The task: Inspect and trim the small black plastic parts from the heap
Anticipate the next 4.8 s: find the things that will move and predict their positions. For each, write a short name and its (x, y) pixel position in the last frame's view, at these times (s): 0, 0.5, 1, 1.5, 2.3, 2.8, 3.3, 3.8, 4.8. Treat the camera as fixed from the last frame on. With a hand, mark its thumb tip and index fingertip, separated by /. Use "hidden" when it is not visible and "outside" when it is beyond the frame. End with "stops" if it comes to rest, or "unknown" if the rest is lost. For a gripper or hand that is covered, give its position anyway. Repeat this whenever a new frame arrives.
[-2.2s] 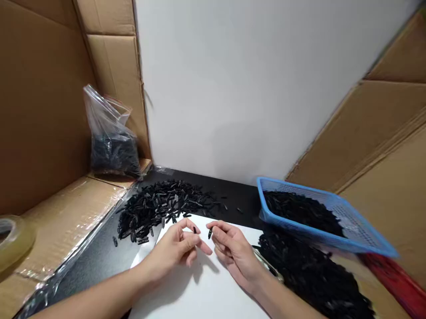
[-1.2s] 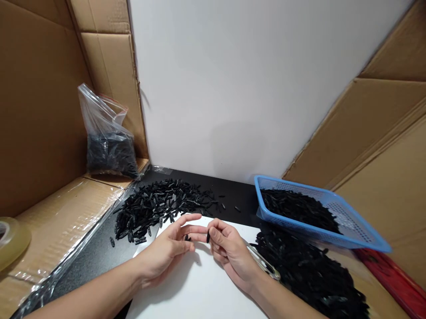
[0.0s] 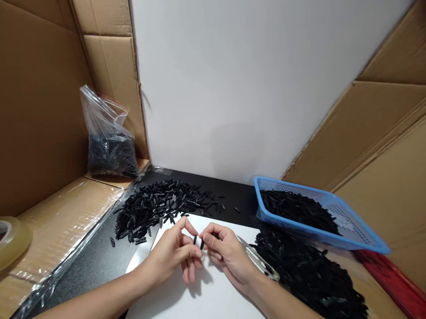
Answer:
bunch of small black plastic parts: (212, 239) (206, 238) (214, 240) (217, 244) (215, 247) (218, 240) hidden hidden hidden
small black plastic part: (195, 239) (196, 229) (199, 236) (199, 240) (201, 232) hidden hidden hidden hidden
bunch of small black plastic parts: hidden hidden hidden hidden hidden hidden hidden (192, 217) (201, 226)
left hand: (205, 248)/(196, 237) (203, 231)/(196, 235) (207, 242)/(196, 248) (205, 247)/(195, 248) (177, 202)/(175, 194) (177, 199)/(178, 206) (176, 199)/(184, 201) (202, 205)/(199, 215) (205, 226)/(200, 225)
right hand: (200, 232)/(203, 240) (206, 229)/(205, 233) (209, 222)/(210, 234) (211, 221)/(210, 235) (204, 226)/(210, 235) (212, 218)/(214, 228) (256, 187)/(255, 194) (232, 203)/(231, 205) (202, 230)/(203, 227)

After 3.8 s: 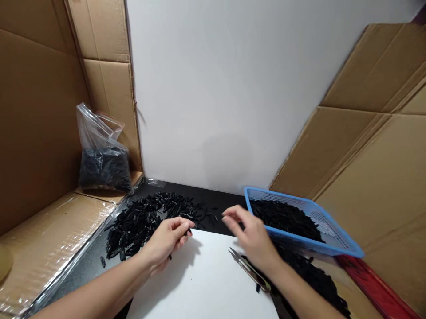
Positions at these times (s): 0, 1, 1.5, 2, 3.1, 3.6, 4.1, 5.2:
bunch of small black plastic parts: (187, 232) (196, 241) (196, 242) (197, 239) (167, 263) (183, 264) (186, 246) (198, 241)
left hand: (197, 220)/(194, 230) (199, 241)/(195, 240) (197, 229)/(190, 243) (197, 229)/(192, 240) (185, 221)/(186, 235) (184, 219)/(182, 233) (189, 233)/(190, 226) (192, 227)/(193, 230)
right hand: (225, 216)/(224, 218) (197, 245)/(198, 242) (201, 239)/(202, 247) (203, 235)/(204, 247) (201, 237)/(206, 248) (178, 272)/(182, 264) (189, 253)/(185, 260) (203, 243)/(200, 246)

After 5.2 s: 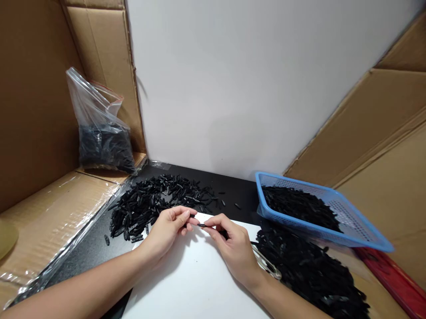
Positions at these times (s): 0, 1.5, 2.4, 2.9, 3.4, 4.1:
bunch of small black plastic parts: (202, 225) (205, 221) (221, 232) (223, 227) (223, 227) (219, 226)
handful of small black plastic parts: hidden hidden hidden hidden (186, 211) (185, 236)
left hand: (196, 211)/(197, 213) (202, 223)/(203, 218) (202, 223)/(205, 214) (185, 212)/(183, 213) (185, 202)/(183, 209) (201, 212)/(193, 225)
right hand: (208, 227)/(204, 230) (208, 220)/(206, 224) (203, 226)/(198, 228) (207, 218)/(204, 224) stops

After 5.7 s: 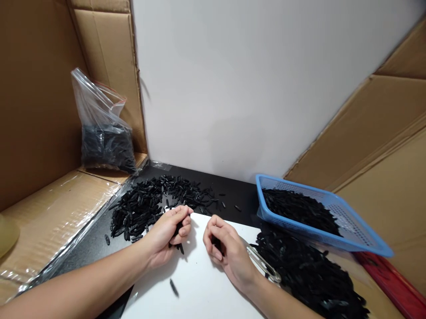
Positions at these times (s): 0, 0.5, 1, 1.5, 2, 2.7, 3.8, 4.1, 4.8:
bunch of small black plastic parts: (216, 242) (213, 241) (213, 246) (210, 226) (221, 230) hidden hidden hidden hidden
handful of small black plastic parts: (178, 232) (187, 229) (190, 234) (182, 226) (183, 226) (189, 258) (191, 228) (193, 238) (186, 235)
left hand: (188, 207)/(191, 213) (206, 223)/(204, 232) (208, 234)/(211, 242) (203, 222)/(203, 227) (202, 216)/(200, 228) (194, 243)/(200, 224) (201, 209)/(197, 224) (206, 217)/(204, 228) (197, 228)/(202, 221)
right hand: (207, 223)/(211, 235) (229, 210)/(205, 224) (223, 215)/(201, 226) (213, 217)/(216, 231) (221, 223)/(229, 236) (301, 187)/(294, 191) (196, 232)/(194, 219) (195, 224)/(196, 226) (205, 224)/(202, 220)

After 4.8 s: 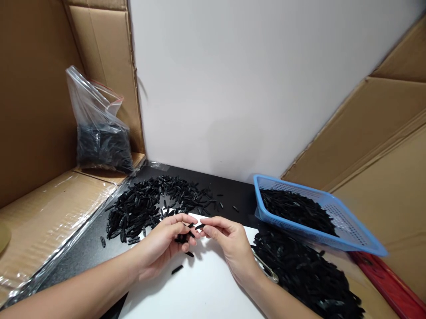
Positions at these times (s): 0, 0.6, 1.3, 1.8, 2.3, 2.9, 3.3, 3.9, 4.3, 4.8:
handful of small black plastic parts: (184, 237) (182, 229) (178, 229) (182, 227) (181, 225) (180, 224) (181, 242) (183, 250) (181, 236) (184, 230)
bunch of small black plastic parts: (200, 227) (201, 225) (214, 232) (213, 230) (209, 221) (214, 228) (205, 226) (216, 234) (218, 231) (219, 236)
left hand: (194, 230)/(199, 223) (197, 224)/(197, 219) (200, 227)/(192, 232) (199, 230)/(200, 224) (201, 228)/(195, 225) (199, 223)/(197, 225) (199, 219)/(196, 238) (201, 224)/(193, 253) (195, 219)/(195, 220) (197, 221)/(199, 221)
right hand: (202, 226)/(200, 221) (205, 223)/(203, 224) (198, 230)/(194, 228) (203, 226)/(201, 227) (210, 217)/(208, 223) (203, 224)/(201, 226) (206, 221)/(210, 230) (199, 230)/(200, 236) (201, 228)/(201, 226) (214, 215)/(214, 229)

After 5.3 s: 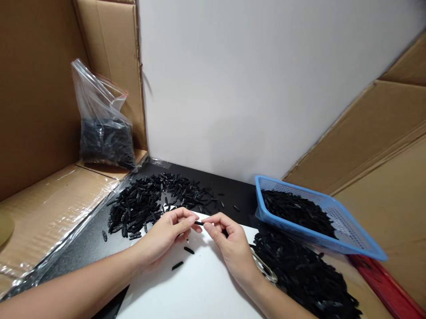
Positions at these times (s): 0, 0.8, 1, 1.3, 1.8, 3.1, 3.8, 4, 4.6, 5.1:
handful of small black plastic parts: (188, 225) (185, 229) (184, 230) (182, 228) (189, 228) (184, 239) (179, 225) (176, 225) (190, 226) (192, 228)
bunch of small black plastic parts: (224, 232) (220, 239) (221, 235) (225, 233) (221, 228) (217, 241) (223, 232) (224, 234) (226, 231) (224, 235)
left hand: (199, 219)/(199, 222) (204, 224)/(203, 217) (204, 227)/(204, 218) (204, 227)/(202, 220) (202, 221)/(200, 219) (201, 225)/(203, 212) (189, 242)/(199, 202) (192, 234)/(200, 210) (201, 221)/(201, 224) (199, 225)/(202, 212)
right hand: (204, 221)/(203, 228) (212, 214)/(212, 226) (199, 228)/(197, 227) (204, 223)/(201, 227) (210, 217)/(215, 229) (208, 217)/(203, 227) (202, 226)/(197, 224) (202, 228)/(197, 224) (204, 224)/(201, 225) (216, 211)/(218, 231)

